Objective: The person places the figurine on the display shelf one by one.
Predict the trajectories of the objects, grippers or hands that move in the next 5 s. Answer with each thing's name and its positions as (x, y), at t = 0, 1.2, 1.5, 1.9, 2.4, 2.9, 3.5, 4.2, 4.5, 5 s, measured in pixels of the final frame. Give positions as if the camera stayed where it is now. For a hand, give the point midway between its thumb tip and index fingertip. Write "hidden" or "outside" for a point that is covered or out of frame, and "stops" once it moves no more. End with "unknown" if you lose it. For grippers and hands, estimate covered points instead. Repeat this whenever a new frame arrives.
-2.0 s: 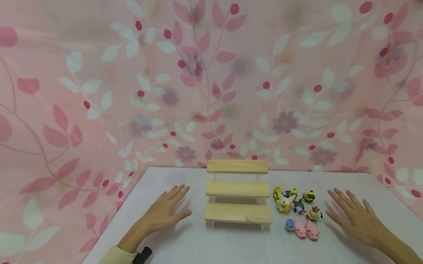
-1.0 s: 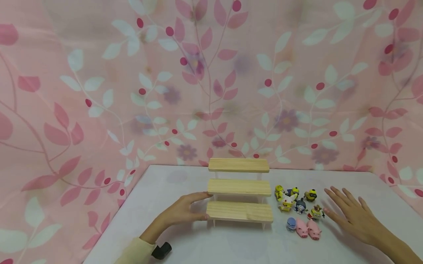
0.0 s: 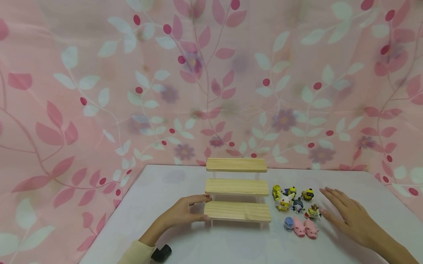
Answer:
pink pig figurine: (311, 229) (311, 229) (311, 229) (311, 229) (311, 228) (313, 228) (313, 222) (294, 215) (283, 210) (266, 207)
right hand: (320, 200) (310, 229) (311, 232) (311, 235) (310, 236) (311, 234) (313, 229) (293, 223) (283, 218) (264, 214)

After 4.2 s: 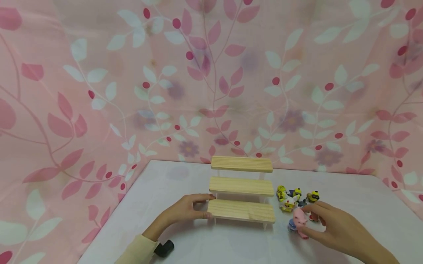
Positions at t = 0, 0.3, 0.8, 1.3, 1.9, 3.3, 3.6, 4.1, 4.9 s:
pink pig figurine: (299, 217) (288, 212) (270, 208) (250, 206) (228, 205) (218, 207) stops
right hand: (298, 225) (288, 220) (269, 215) (248, 211) (227, 209) (225, 213) (241, 217) (258, 219) (283, 220)

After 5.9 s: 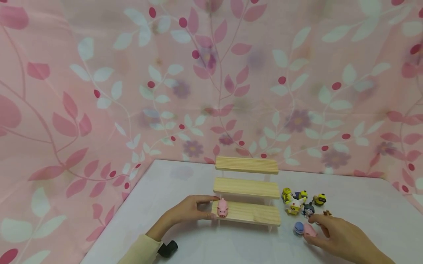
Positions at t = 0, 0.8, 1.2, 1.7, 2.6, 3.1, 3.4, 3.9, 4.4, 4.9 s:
pink pig figurine: (309, 230) (310, 231) (313, 232) (316, 228) (290, 220) (274, 218) (267, 214) (254, 210) (245, 210) (245, 210)
right hand: (305, 235) (306, 238) (310, 239) (312, 234) (286, 225) (273, 225) (264, 219) (250, 214) (242, 214) (242, 213)

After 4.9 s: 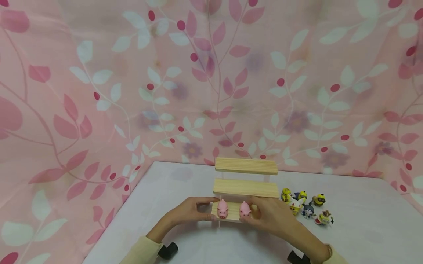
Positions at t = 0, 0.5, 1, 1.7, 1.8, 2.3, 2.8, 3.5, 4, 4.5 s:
small blue figurine: (299, 227) (299, 227) (299, 227) (299, 227) (299, 227) (299, 227) (300, 227) (302, 224) (299, 218) (289, 213)
right hand: (242, 214) (256, 214) (270, 218) (286, 223) (288, 224) (293, 230) (296, 233) (299, 229) (294, 224) (284, 217)

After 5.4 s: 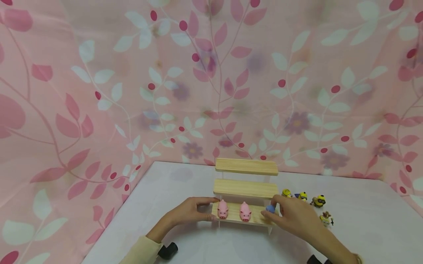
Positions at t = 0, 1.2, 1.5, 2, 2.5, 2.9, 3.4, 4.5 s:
right hand: (266, 214) (264, 215) (266, 215) (284, 218) (291, 209) stops

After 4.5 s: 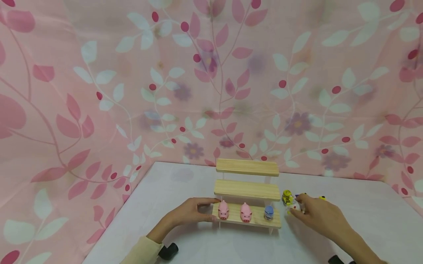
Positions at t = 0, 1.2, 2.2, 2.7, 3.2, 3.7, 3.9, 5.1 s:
white and yellow long-eared figurine: (295, 208) (277, 191) (239, 180) (227, 180) stops
right hand: (293, 210) (273, 194) (237, 182) (225, 182) (223, 181) (227, 178) (233, 175) (282, 198)

